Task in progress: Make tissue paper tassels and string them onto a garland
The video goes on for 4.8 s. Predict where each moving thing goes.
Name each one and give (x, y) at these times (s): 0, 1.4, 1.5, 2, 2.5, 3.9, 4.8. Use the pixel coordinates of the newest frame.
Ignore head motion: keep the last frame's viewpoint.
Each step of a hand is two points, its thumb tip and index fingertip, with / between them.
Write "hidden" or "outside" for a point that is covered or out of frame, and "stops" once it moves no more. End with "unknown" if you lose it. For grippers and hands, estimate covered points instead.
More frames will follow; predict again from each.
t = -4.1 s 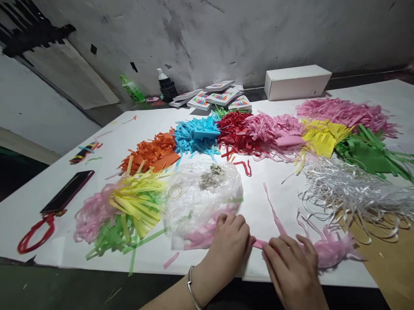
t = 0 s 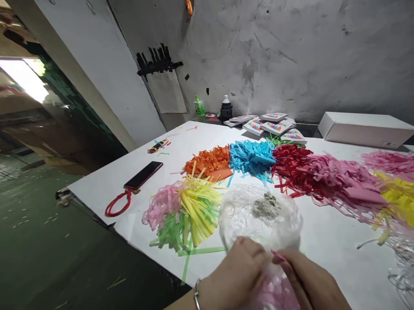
pink tissue paper tassel: (277, 282) (273, 277) (273, 282) (271, 284) (270, 286) (261, 270) (218, 184)
left hand: (267, 271)/(269, 257) (256, 220)/(252, 223) (262, 228)/(254, 230) (265, 233)/(259, 225) (264, 240)/(263, 234) (261, 236)/(256, 245) (279, 181)/(283, 179)

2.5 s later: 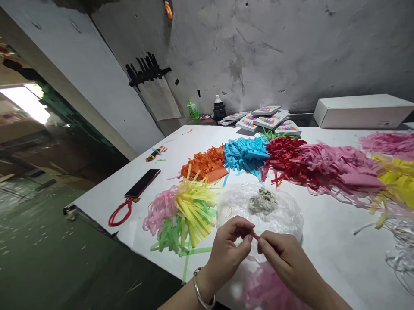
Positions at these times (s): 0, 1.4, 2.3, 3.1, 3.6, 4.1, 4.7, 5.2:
pink tissue paper tassel: (265, 280) (256, 265) (209, 185) stops
stack of red fringed tissue paper: (286, 158) (286, 158) (286, 158) (296, 148) (288, 151) (286, 168) (310, 189) (315, 190)
left hand: (254, 236)/(253, 230) (250, 232)/(247, 242) (272, 175)/(276, 173) (290, 157)/(290, 154) (267, 144)/(270, 143) (278, 159)/(279, 162) (311, 191)/(306, 188) (312, 192)/(308, 190)
right hand: (258, 238)/(266, 259) (254, 244)/(259, 257) (275, 175)/(275, 169) (293, 158)/(294, 153) (260, 199)/(263, 196) (281, 178)/(275, 177) (313, 190)/(308, 196) (314, 196)/(306, 194)

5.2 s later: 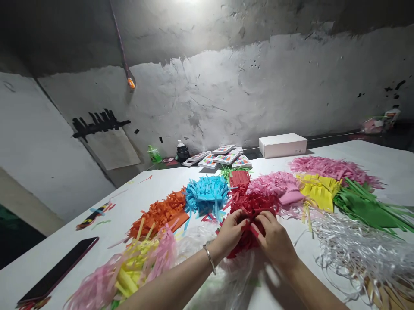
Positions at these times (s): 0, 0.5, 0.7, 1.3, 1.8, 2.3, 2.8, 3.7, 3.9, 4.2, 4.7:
stack of red fringed tissue paper: (250, 218) (250, 218) (251, 218) (251, 218) (252, 218) (252, 219) (251, 218) (250, 217) (250, 217) (248, 221) (228, 192)
red fringed tissue paper sheet: hidden hidden hidden hidden hidden hidden hidden hidden hidden (275, 212) (295, 201)
left hand: (253, 220)/(253, 219) (254, 220)/(253, 216) (250, 221)/(251, 218) (249, 224)/(253, 223) (249, 217)/(251, 217) (256, 220)/(255, 214) (258, 221)/(257, 212) (254, 224)/(264, 221) (258, 225)/(262, 226) (251, 212)/(252, 218) (220, 162)/(220, 164)
right hand: (257, 223)/(252, 223) (256, 221)/(259, 230) (259, 219)/(260, 225) (262, 222)/(256, 214) (260, 221)/(256, 217) (261, 222)/(257, 216) (261, 221)/(256, 214) (266, 214)/(262, 217) (263, 213)/(262, 217) (284, 202)/(282, 201) (324, 199)/(322, 199)

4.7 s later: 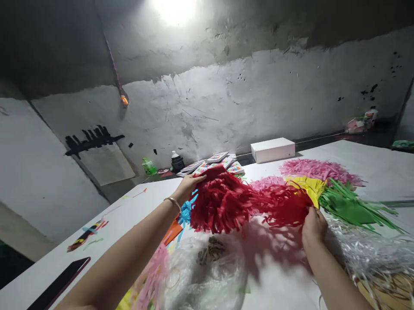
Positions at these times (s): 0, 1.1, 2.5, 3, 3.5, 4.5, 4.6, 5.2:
stack of red fringed tissue paper: (219, 201) (233, 189) stops
red fringed tissue paper sheet: (283, 205) (252, 229) outside outside outside outside stops
left hand: (209, 172)/(209, 174) (245, 222)/(248, 226) outside outside/(236, 299) outside outside outside outside
right hand: (308, 201)/(308, 201) (257, 223)/(250, 221) outside/(282, 305) outside outside outside outside outside

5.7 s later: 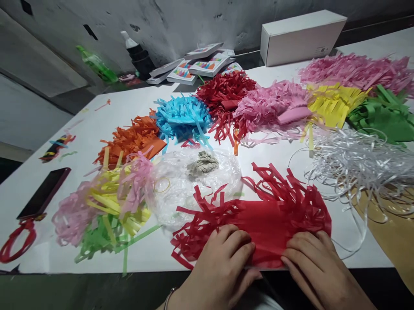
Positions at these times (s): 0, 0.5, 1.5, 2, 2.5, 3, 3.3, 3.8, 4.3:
left hand: (258, 268)/(259, 249) (238, 242)/(254, 241) (246, 213)/(250, 209) (248, 227)/(257, 218) (250, 232)/(254, 233) (249, 229)/(254, 231) (248, 236)/(254, 233) (237, 222)/(245, 223) (234, 222)/(242, 224)
right hand: (293, 255)/(283, 260) (294, 245)/(277, 238) (279, 226)/(267, 222) (281, 228)/(270, 226) (298, 221)/(291, 213) unknown

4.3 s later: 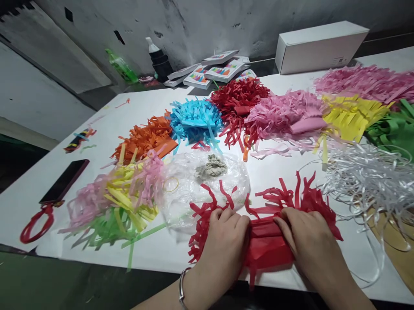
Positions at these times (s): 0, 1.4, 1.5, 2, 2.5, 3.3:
red fringed tissue paper sheet: (264, 237) (264, 243) (263, 243) (262, 245) (260, 244) (264, 245)
left hand: (240, 230)/(248, 233) (246, 237)/(248, 242) (244, 234)/(246, 240) (252, 238)/(254, 242) (254, 236)/(254, 242) (248, 239)/(250, 243)
right hand: (279, 220)/(281, 225) (285, 235)/(275, 235) (283, 231)/(277, 234) (274, 244)/(264, 239) (267, 239)/(261, 238) (284, 238)/(275, 239)

